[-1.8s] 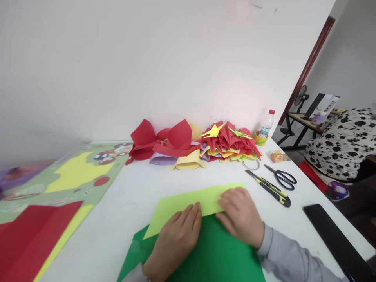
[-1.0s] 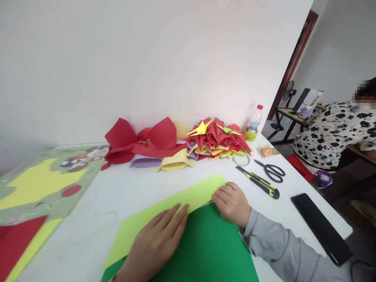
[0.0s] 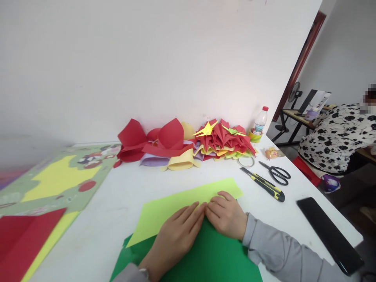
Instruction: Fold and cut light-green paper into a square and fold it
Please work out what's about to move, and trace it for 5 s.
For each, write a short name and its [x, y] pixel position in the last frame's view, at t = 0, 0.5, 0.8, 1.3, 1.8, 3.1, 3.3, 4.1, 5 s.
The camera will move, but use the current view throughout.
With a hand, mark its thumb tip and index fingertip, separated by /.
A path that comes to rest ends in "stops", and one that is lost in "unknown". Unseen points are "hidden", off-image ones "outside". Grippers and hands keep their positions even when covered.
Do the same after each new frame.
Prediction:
light-green paper sheet: [182, 201] [199, 192] [206, 187] [202, 184] [206, 180] [201, 197] [203, 195] [206, 189] [186, 202]
left hand: [198, 222]/[206, 214] [185, 212]/[191, 209] [173, 207]/[178, 204] [161, 204]/[167, 200] [150, 199]/[155, 194] [193, 217]/[197, 214] [188, 214]/[191, 212] [161, 205]/[166, 200] [191, 224]/[202, 218]
right hand: [206, 210]/[206, 214] [218, 198]/[214, 200] [224, 192]/[219, 194] [231, 188]/[223, 189] [235, 185]/[226, 185] [214, 208]/[208, 207] [217, 203]/[210, 202] [225, 195]/[217, 194] [208, 214]/[204, 214]

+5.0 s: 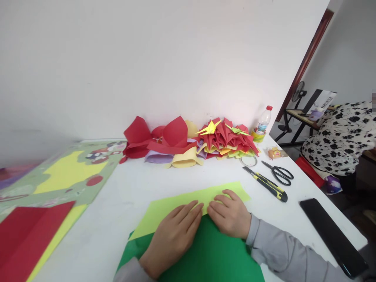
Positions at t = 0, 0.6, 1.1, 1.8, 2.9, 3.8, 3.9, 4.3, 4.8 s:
light-green paper sheet: [189, 199] [170, 196] [170, 195] [183, 198] [184, 199] [190, 204] [196, 212] [208, 215] [207, 214]
left hand: [195, 221]/[205, 215] [176, 208]/[184, 202] [177, 207]/[184, 202] [196, 216]/[203, 211] [193, 200]/[196, 208] [176, 212]/[178, 221] [183, 216]/[185, 222] [191, 210]/[195, 201] [189, 204]/[191, 201]
right hand: [211, 212]/[207, 212] [231, 189]/[223, 186] [226, 191]/[221, 185] [214, 207]/[210, 207] [219, 206]/[211, 203] [230, 183]/[220, 191] [229, 194]/[220, 205] [222, 216]/[211, 212] [220, 208]/[218, 194]

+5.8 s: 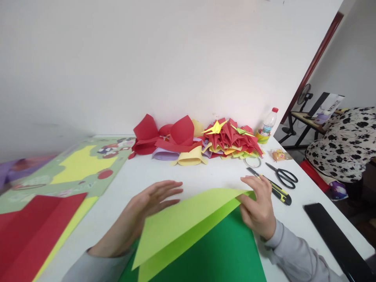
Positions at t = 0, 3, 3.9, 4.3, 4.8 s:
light-green paper sheet: [188, 219] [218, 206] [225, 208] stops
left hand: [154, 186]/[176, 183] [195, 229]/[205, 220] [217, 250]/[216, 220] [215, 241]/[212, 214] [200, 218]/[196, 199]
right hand: [247, 198]/[239, 201] [228, 208]/[244, 214] [238, 203]/[243, 211] [238, 197]/[244, 206] [239, 194]/[243, 203]

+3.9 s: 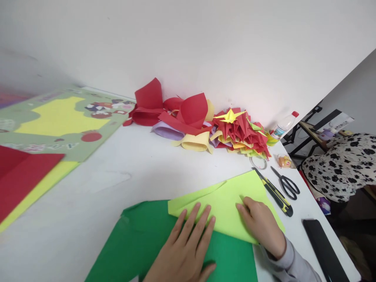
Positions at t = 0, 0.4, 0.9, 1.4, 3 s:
light-green paper sheet: [226, 208] [227, 206] [228, 206] [225, 205] [219, 215]
left hand: [213, 253]/[217, 220] [213, 243]/[214, 212] [202, 216]/[200, 192] [173, 211]/[192, 206] unknown
right hand: [239, 204]/[244, 214] [241, 198]/[246, 209] [242, 195]/[244, 205] [226, 248]/[240, 243] [236, 210]/[243, 224]

